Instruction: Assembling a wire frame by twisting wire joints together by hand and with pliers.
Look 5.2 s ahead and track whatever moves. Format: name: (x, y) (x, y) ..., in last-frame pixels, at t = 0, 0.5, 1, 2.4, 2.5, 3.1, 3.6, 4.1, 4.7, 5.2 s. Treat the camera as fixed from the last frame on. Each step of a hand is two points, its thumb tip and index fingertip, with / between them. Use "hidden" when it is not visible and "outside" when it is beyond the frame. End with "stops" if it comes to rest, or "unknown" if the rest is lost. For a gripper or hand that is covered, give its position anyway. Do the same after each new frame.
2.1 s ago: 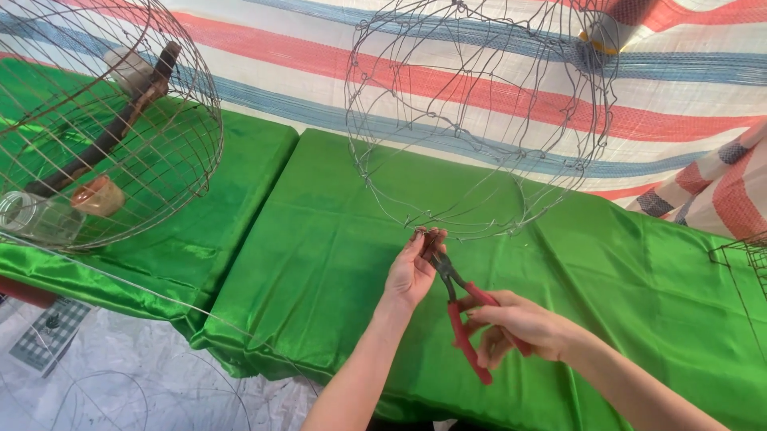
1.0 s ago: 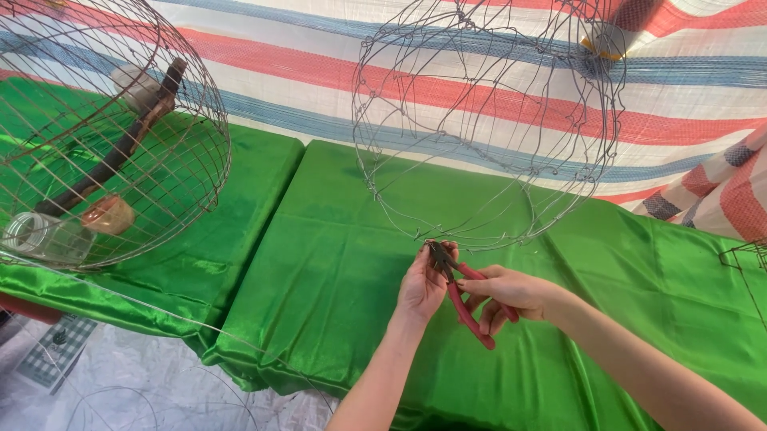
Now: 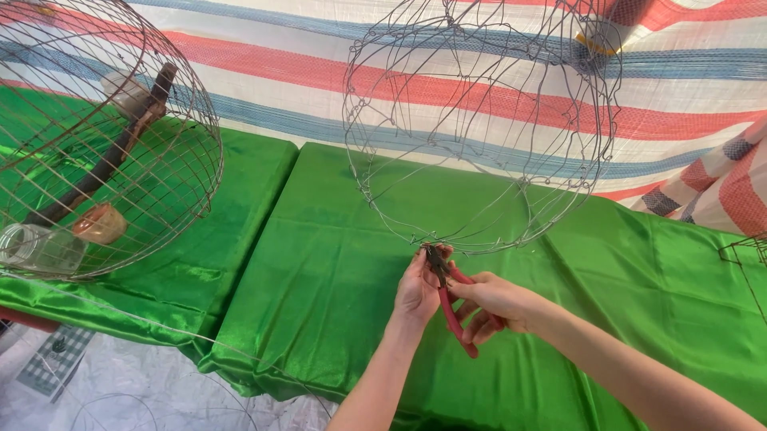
red-handled pliers: (455, 295) (457, 295) (458, 295) (464, 295) (462, 298) (461, 302) (465, 295) (494, 257) (488, 228) (493, 234)
unfinished silver wire cage frame: (482, 120) (483, 120) (483, 120) (483, 124) (481, 125) (480, 123) (478, 121) (477, 103) (466, 94) (470, 96)
left hand: (425, 251)/(434, 247) (424, 253)/(437, 249) (425, 253)/(437, 250) (416, 250)/(420, 247) (416, 249)/(420, 247) (417, 248)/(420, 244) (418, 246)/(421, 241) (426, 225)/(427, 220) stops
right hand: (449, 288)/(450, 306) (447, 284)/(447, 304) (451, 288)/(451, 303) (461, 295)/(464, 309) (458, 294)/(461, 310) (457, 306)/(464, 321) (461, 303)/(470, 319) (495, 273)/(509, 237) (513, 246)/(501, 209) (508, 244)/(515, 224)

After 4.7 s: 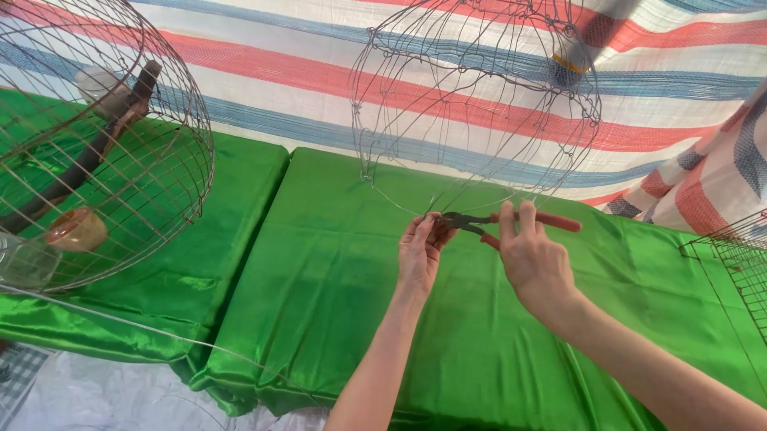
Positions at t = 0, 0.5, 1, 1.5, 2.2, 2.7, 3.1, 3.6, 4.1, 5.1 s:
red-handled pliers: (499, 227) (501, 234) (502, 232) (493, 222) (492, 228) (496, 265) (478, 224) (470, 220) (543, 228) (526, 217)
unfinished silver wire cage frame: (475, 102) (477, 104) (478, 101) (478, 99) (483, 101) (488, 101) (491, 99) (492, 100) (486, 99) (478, 104)
right hand: (523, 245)/(510, 209) (516, 243)/(523, 223) (508, 243)/(521, 238) (503, 233)/(514, 231) (505, 241)/(512, 259) (496, 278)/(494, 269) (474, 228)/(468, 213) (471, 224)/(461, 205) (542, 247)/(545, 218) (553, 235)/(525, 190)

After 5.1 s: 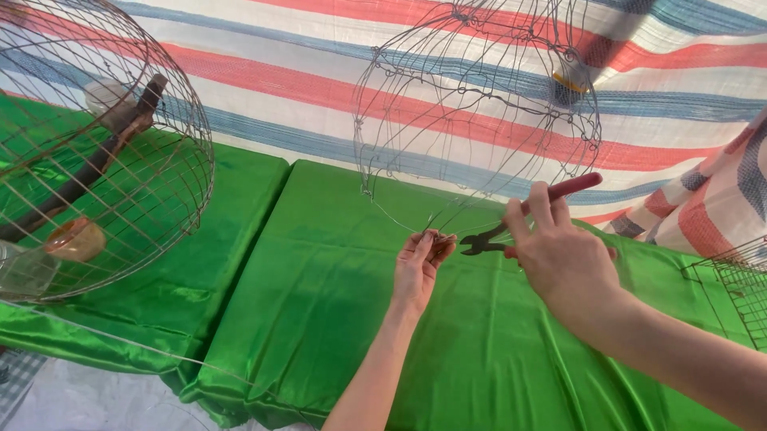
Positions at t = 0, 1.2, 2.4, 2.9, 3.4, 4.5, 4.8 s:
red-handled pliers: (523, 231) (500, 272) (470, 229) (463, 231) (463, 224) (446, 226) (446, 224)
unfinished silver wire cage frame: (477, 117) (482, 121) (493, 115) (498, 113) (496, 112) (496, 118) (495, 120)
right hand: (549, 250)/(521, 204) (493, 283)/(508, 300) (470, 233)/(454, 216) (467, 228)/(450, 219) (465, 226)/(449, 212) (450, 232)/(433, 212) (454, 225)/(434, 210)

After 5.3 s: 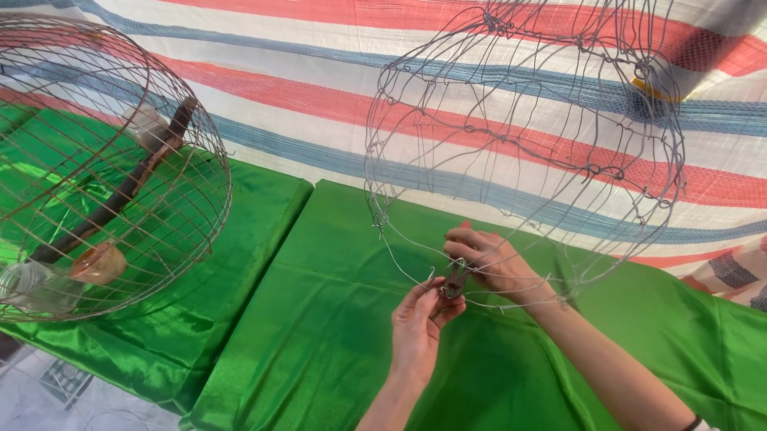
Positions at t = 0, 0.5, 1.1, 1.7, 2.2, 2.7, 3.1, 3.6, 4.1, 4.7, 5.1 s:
red-handled pliers: (461, 261) (461, 260) (462, 268) (499, 313) (491, 363) (466, 360) (468, 352) (472, 345) (556, 359) (541, 327) (542, 332)
unfinished silver wire cage frame: (524, 156) (522, 157) (521, 154) (516, 150) (511, 157) (510, 165) (514, 159) (522, 151) (514, 152) (505, 155) (503, 154)
left hand: (435, 293)/(442, 281) (435, 295)/(442, 283) (439, 294)/(445, 281) (442, 294)/(447, 284) (434, 286)/(415, 260) (440, 300)/(434, 288) (428, 288)/(427, 287) (441, 282)/(447, 274) (456, 290)/(455, 284) (461, 299)/(458, 296) (461, 296)/(457, 295)
right hand: (463, 253)/(448, 250) (451, 262)/(446, 244) (443, 255)/(449, 255) (495, 315)/(502, 324) (463, 346)/(468, 363) (445, 345)/(437, 352) (452, 333)/(441, 334) (444, 328)/(445, 343) (568, 389)/(575, 368) (549, 342)/(548, 298) (543, 339)/(549, 302)

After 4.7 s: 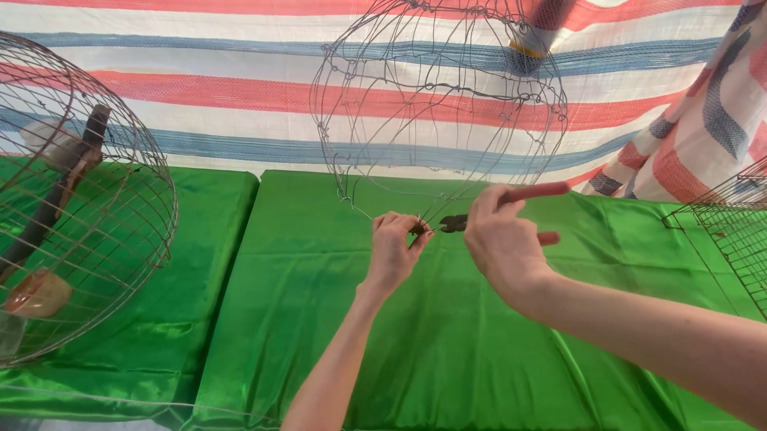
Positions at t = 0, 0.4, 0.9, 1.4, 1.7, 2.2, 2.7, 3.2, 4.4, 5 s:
red-handled pliers: (499, 220) (499, 225) (495, 230) (493, 227) (495, 229) (497, 234) (491, 228) (487, 231) (499, 287) (483, 288)
right hand: (506, 229)/(498, 198) (502, 229)/(499, 202) (504, 240)/(497, 209) (500, 236)/(496, 208) (503, 241)/(498, 213) (503, 246)/(501, 236) (480, 234)/(488, 246) (475, 235)/(479, 242) (501, 302)/(496, 302) (472, 276)/(461, 298)

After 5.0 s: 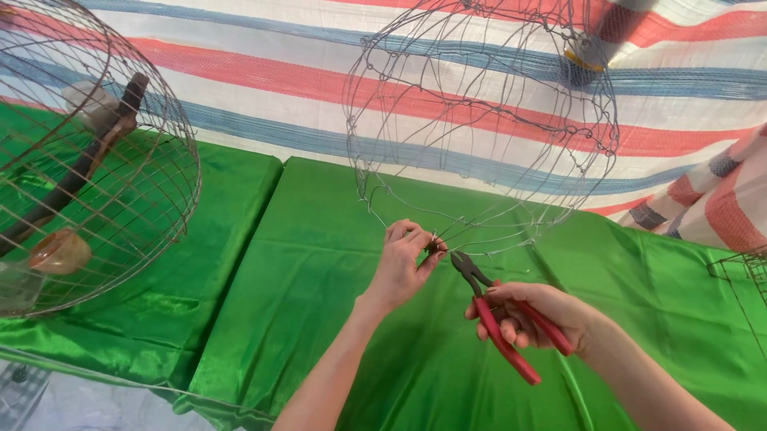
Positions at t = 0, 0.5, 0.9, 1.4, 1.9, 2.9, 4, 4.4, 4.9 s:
red-handled pliers: (497, 311) (492, 311) (490, 309) (487, 300) (487, 324) (518, 321) (534, 226) (535, 234) (527, 242)
unfinished silver wire cage frame: (481, 122) (480, 129) (483, 135) (485, 136) (488, 136) (497, 99) stops
left hand: (444, 255)/(440, 246) (441, 262)/(436, 257) (437, 270)/(432, 265) (435, 273)/(433, 268) (442, 267)/(439, 265) (451, 233)/(443, 227) (454, 233)/(448, 232) stops
right hand: (488, 297)/(472, 318) (480, 302)/(468, 324) (477, 301)/(476, 323) (472, 288)/(469, 313) (475, 315)/(470, 337) (522, 330)/(487, 324) (551, 250)/(545, 226) (563, 264)/(548, 239) (555, 264)/(536, 245)

